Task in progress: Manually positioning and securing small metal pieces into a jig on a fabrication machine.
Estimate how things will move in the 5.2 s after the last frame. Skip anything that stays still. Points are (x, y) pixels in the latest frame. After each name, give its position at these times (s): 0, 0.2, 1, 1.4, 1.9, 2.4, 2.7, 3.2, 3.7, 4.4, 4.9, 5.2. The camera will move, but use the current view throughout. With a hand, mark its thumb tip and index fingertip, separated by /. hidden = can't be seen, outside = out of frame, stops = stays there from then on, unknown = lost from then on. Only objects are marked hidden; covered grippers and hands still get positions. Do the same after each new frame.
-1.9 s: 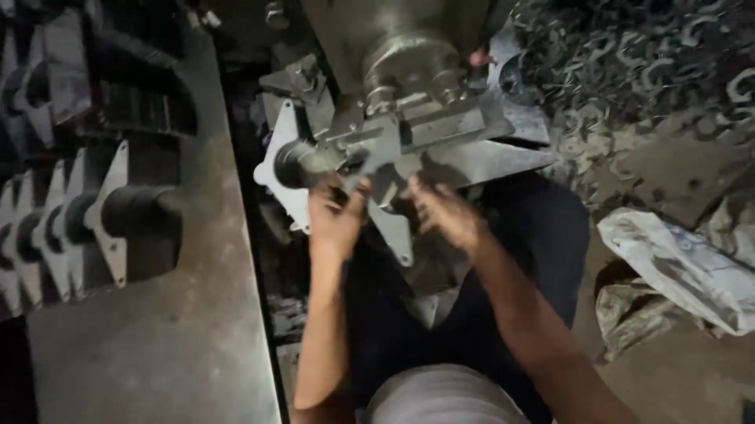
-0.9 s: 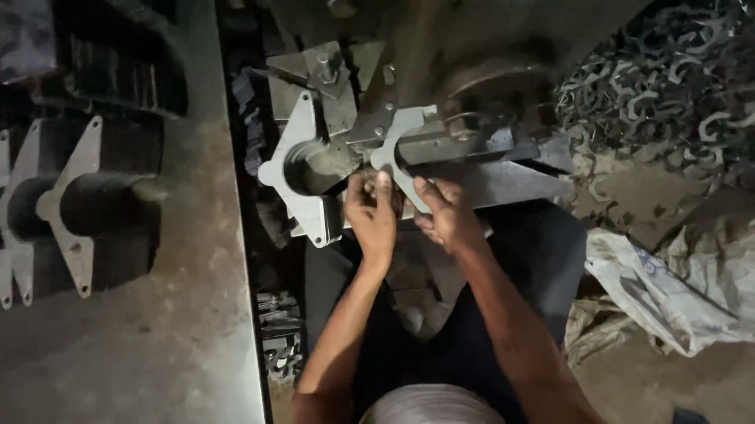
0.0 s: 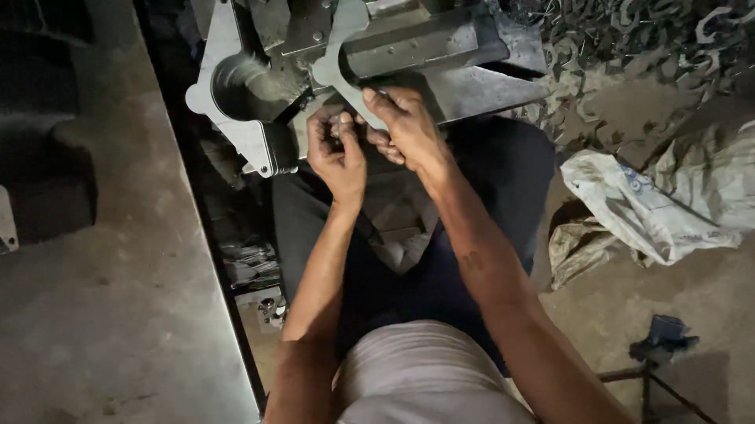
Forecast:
flat winged metal plate: (333, 71) (335, 61) (386, 90) (371, 113) (432, 38) (427, 24) (420, 33) (359, 16) (370, 11) (376, 30) (501, 53) hidden
flat winged metal plate: (206, 94) (206, 94) (206, 94) (206, 94) (206, 94) (206, 94) (206, 94) (206, 94) (206, 94) (206, 94) (176, 68) (332, 103)
left hand: (345, 116)/(340, 110) (348, 125)/(342, 117) (341, 102)/(333, 61) (331, 87)/(328, 81) (376, 115)/(377, 101) (376, 114)/(370, 108) (391, 103)/(411, 68) (345, 66)/(320, 42) (331, 69)/(332, 71) (314, 77)/(299, 62) (165, 70)/(159, 84) (322, 95)/(310, 97)
right hand: (370, 91)/(367, 119) (371, 83)/(367, 112) (416, 87)/(393, 106) (438, 95)/(406, 93) (403, 101)/(393, 74) (394, 83)/(390, 58) (415, 65)/(459, 16) (408, 72)/(416, 40) (417, 52)/(415, 27) (406, 53)/(424, 23) (513, 44)/(504, 46) (393, 103)/(375, 132)

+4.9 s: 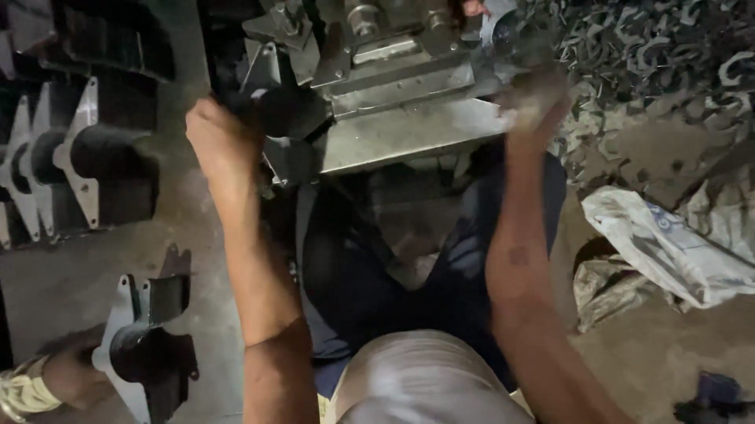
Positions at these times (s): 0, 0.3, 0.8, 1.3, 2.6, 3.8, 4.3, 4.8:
flat winged metal plate: (250, 112) (369, 138) (357, 108) (355, 103) (451, 84) (427, 69) (391, 71) (400, 66)
left hand: (241, 114)/(234, 125) (360, 133)/(350, 135) (359, 117)/(364, 132) (363, 143)/(365, 146) (380, 143)/(380, 130) (397, 100)/(407, 69) (359, 120)/(351, 112) (361, 114)/(364, 115)
right hand: (530, 92)/(521, 94) (420, 140)/(405, 165) (392, 129)/(392, 154) (392, 121)/(391, 144) (417, 132)/(406, 121) (437, 115)/(446, 86) (436, 113)/(428, 83) (448, 106)/(437, 81)

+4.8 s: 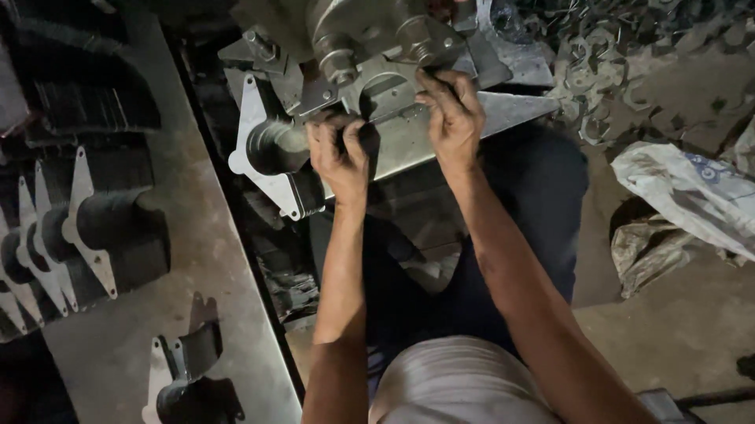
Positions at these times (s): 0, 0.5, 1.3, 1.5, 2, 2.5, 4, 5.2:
flat winged metal plate: (377, 67) (382, 85) hidden hidden hidden hidden hidden hidden
flat winged metal plate: (242, 159) (242, 159) (325, 147) (347, 143) (349, 119) (340, 117) (420, 80) (374, 64)
left hand: (350, 124)/(352, 124) (340, 134)/(314, 117) (319, 150)/(295, 140) (355, 142)/(349, 144) (357, 143)/(362, 148) (366, 165)/(365, 165) (377, 147)/(377, 141) (357, 108)/(355, 82)
right hand: (438, 94)/(420, 72) (415, 95)/(430, 67) (428, 113)/(419, 143) (396, 149)/(389, 170) (392, 133)/(390, 156) (382, 133)/(381, 156) (404, 137)/(389, 128) (400, 119)/(410, 84)

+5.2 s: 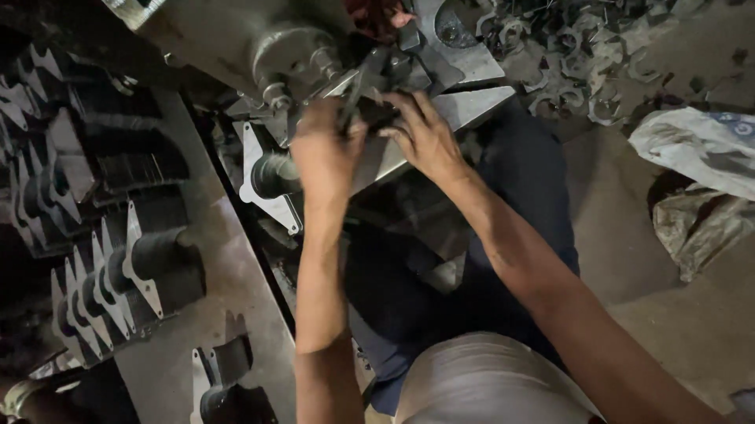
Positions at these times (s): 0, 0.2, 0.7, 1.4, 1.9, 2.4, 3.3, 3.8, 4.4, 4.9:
flat winged metal plate: (360, 88) (348, 109) (349, 96) (355, 105) (490, 68) hidden hidden hidden hidden hidden
flat winged metal plate: (250, 188) (250, 188) (250, 188) (250, 188) (241, 187) (329, 161) (321, 146) (358, 122) (390, 99) (403, 93)
left hand: (351, 128)/(345, 107) (346, 150)/(328, 138) (338, 150)/(333, 146) (316, 161)/(297, 154) (246, 188)/(229, 203) (345, 161)/(344, 180) (354, 170)/(351, 169) (354, 146)/(341, 125) (367, 161)/(366, 150) (378, 158)/(377, 158)
right hand: (390, 132)/(393, 99) (392, 130)/(383, 105) (396, 107)/(386, 90) (389, 113)/(398, 85) (477, 48)/(471, 49) (382, 166)/(380, 190) (368, 145)/(374, 167) (409, 107)/(400, 118) (384, 152)/(370, 142) (384, 153)/(371, 147)

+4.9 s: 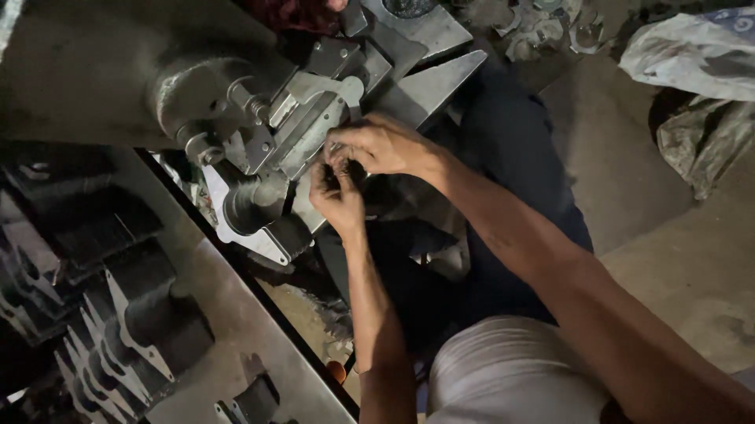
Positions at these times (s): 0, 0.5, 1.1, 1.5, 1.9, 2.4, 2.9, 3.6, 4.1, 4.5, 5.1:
flat winged metal plate: (339, 88) (314, 103) (289, 129) (286, 117) (288, 120) (290, 120) (407, 90) hidden hidden hidden hidden
flat winged metal plate: (226, 227) (226, 227) (226, 227) (226, 227) (226, 227) (226, 227) (218, 216) (284, 163) (276, 165) (274, 169) (296, 160)
left hand: (340, 158)/(340, 159) (333, 170)/(325, 147) (294, 179)/(272, 176) (293, 165)/(291, 169) (294, 168)/(295, 168) (243, 211)/(205, 217) (225, 209)/(215, 217) (300, 170)/(304, 175) (304, 179)/(306, 180) (305, 190)/(306, 188) (288, 179)/(276, 160)
right hand: (341, 154)/(325, 152) (328, 136)/(325, 99) (337, 134)/(321, 114) (340, 111)/(331, 97) (339, 112)/(334, 98) (336, 122)/(332, 92) (414, 53)/(405, 76) (325, 156)/(335, 173) (321, 155)/(332, 176) (316, 156)/(325, 175) (348, 113)/(341, 132)

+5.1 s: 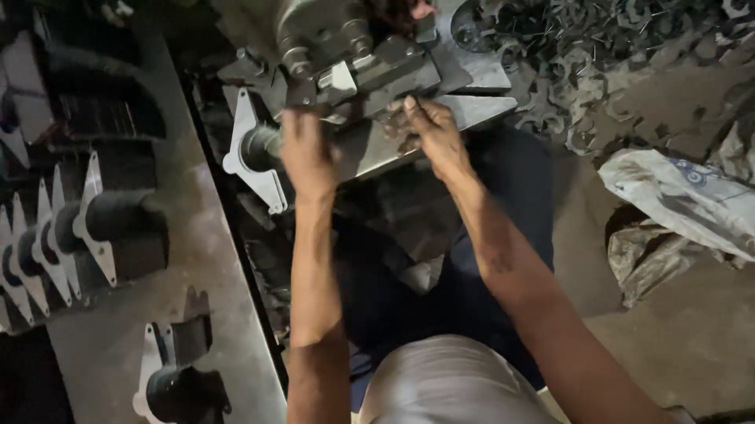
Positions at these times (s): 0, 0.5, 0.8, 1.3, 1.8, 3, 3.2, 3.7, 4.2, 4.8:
flat winged metal plate: (348, 115) (424, 74) (450, 63) (463, 53) (407, 39) (359, 70) (363, 77) (454, 81) hidden hidden
flat winged metal plate: (235, 159) (235, 159) (235, 159) (235, 159) (235, 159) (235, 159) (235, 159) (248, 145) (333, 142) (336, 113)
left hand: (323, 135)/(323, 110) (353, 145)/(354, 135) (363, 149)/(362, 142) (369, 160)/(364, 150) (349, 101)/(348, 75) (341, 125)/(336, 122) (326, 137)/(302, 118) (245, 155)/(222, 166) (321, 153)/(308, 153) (344, 141)/(345, 147)
right hand: (409, 96)/(392, 112) (376, 141)/(369, 129) (387, 139)/(369, 124) (367, 134)/(370, 89) (396, 106)/(400, 71) (408, 96)/(403, 81) (394, 97)/(405, 70) (470, 82)/(463, 76) (370, 153)/(362, 190) (376, 127)/(377, 151)

